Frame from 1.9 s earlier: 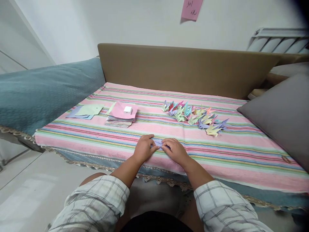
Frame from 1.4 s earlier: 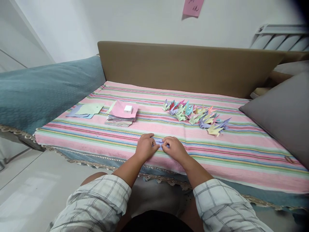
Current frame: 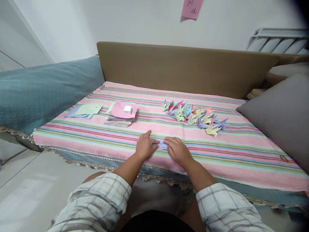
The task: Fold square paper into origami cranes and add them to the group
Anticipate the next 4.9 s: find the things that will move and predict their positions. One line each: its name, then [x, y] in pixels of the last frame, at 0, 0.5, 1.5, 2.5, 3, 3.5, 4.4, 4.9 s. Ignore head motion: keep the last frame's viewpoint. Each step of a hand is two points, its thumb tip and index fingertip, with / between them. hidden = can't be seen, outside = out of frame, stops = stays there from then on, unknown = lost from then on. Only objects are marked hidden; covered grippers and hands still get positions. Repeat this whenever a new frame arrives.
left hand: [158, 146]/[159, 141] [157, 145]/[158, 141] [155, 160]/[162, 144] [158, 160]/[162, 145] [155, 161]/[161, 144] [157, 159]/[159, 144] [154, 137]/[155, 133] [165, 162]/[167, 144]
right hand: [168, 147]/[161, 142] [159, 162]/[157, 145] [160, 162]/[158, 145] [155, 157]/[158, 139] [154, 159]/[158, 141] [160, 155]/[159, 143] [166, 143]/[164, 143] [166, 143]/[165, 143]

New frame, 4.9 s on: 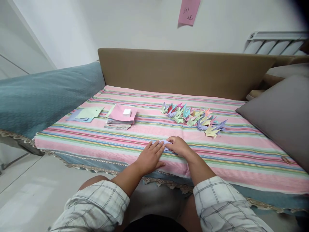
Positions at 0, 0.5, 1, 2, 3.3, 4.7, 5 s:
left hand: [165, 164]/[166, 146] [167, 166]/[167, 147] [162, 152]/[163, 148] [161, 146]/[158, 148] [155, 144]/[157, 140] [162, 152]/[163, 144] [165, 155]/[164, 144]
right hand: [165, 145]/[165, 145] [174, 140]/[173, 140] [167, 151]/[165, 148] [166, 146]/[169, 150] [163, 159]/[162, 145] [168, 150]/[164, 150] [170, 147]/[165, 147]

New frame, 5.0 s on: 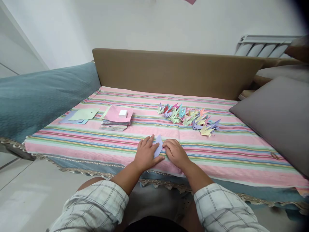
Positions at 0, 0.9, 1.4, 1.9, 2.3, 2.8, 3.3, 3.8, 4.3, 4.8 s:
left hand: [161, 156]/[160, 144] [156, 150]/[156, 148] [155, 146]/[154, 149] [155, 146]/[153, 148] [157, 147]/[159, 144] [156, 146]/[158, 147] [157, 146]/[159, 147] [156, 146]/[158, 145] [147, 146]/[154, 140] [159, 159]/[160, 145]
right hand: [167, 148]/[161, 148] [160, 149]/[160, 149] [161, 145]/[161, 149] [161, 146]/[162, 149] [162, 146]/[162, 149] [164, 147]/[163, 148] [168, 153]/[160, 148] [156, 163]/[156, 146] [156, 160]/[156, 146] [159, 163]/[158, 146]

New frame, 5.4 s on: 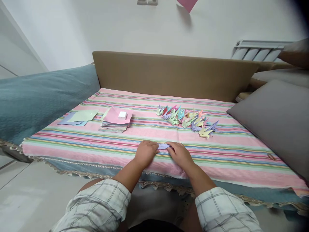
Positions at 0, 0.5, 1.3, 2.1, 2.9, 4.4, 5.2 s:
lavender folded origami paper: [162, 146] [158, 141] [160, 143] [161, 143] [161, 146] [160, 147] [159, 148]
left hand: [159, 152]/[158, 148] [156, 139]/[158, 139] [162, 144]/[163, 144] [162, 146]/[162, 144] [160, 146]/[161, 147] [161, 148]/[159, 147] [160, 146]/[153, 143]
right hand: [170, 147]/[166, 143] [164, 143]/[164, 141] [163, 143]/[163, 142] [161, 145]/[162, 144] stops

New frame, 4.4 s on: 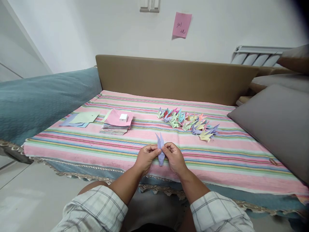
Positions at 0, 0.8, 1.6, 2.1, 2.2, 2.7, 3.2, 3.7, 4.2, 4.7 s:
lavender folded origami paper: [161, 150] [159, 151] [159, 155] [159, 157] [159, 158] [159, 158] [158, 158] [160, 158] [157, 154] [160, 160]
left hand: [162, 150]/[159, 150] [161, 149]/[154, 145] [161, 149]/[159, 150] [163, 154]/[158, 153] [163, 155]/[159, 153] [163, 152]/[159, 152] [163, 152]/[159, 152] [163, 151]/[158, 152] [160, 149]/[156, 150] [164, 154]/[157, 156]

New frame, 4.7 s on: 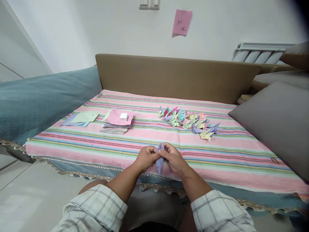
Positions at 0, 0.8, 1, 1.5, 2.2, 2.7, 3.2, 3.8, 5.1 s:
left hand: [164, 153]/[157, 155] [165, 156]/[158, 158] [165, 156]/[159, 158] [164, 156]/[159, 159] [165, 151]/[161, 153] [164, 151]/[160, 153] [165, 152]/[161, 154] [160, 147]/[157, 148] [159, 146]/[154, 147]
right hand: [159, 151]/[160, 148] [161, 147]/[161, 148] [162, 147]/[162, 149] [162, 148]/[163, 146] [162, 147]/[165, 146] [163, 146]/[164, 147] [163, 145]/[163, 149] [159, 150]/[160, 150] [158, 150]/[161, 152]

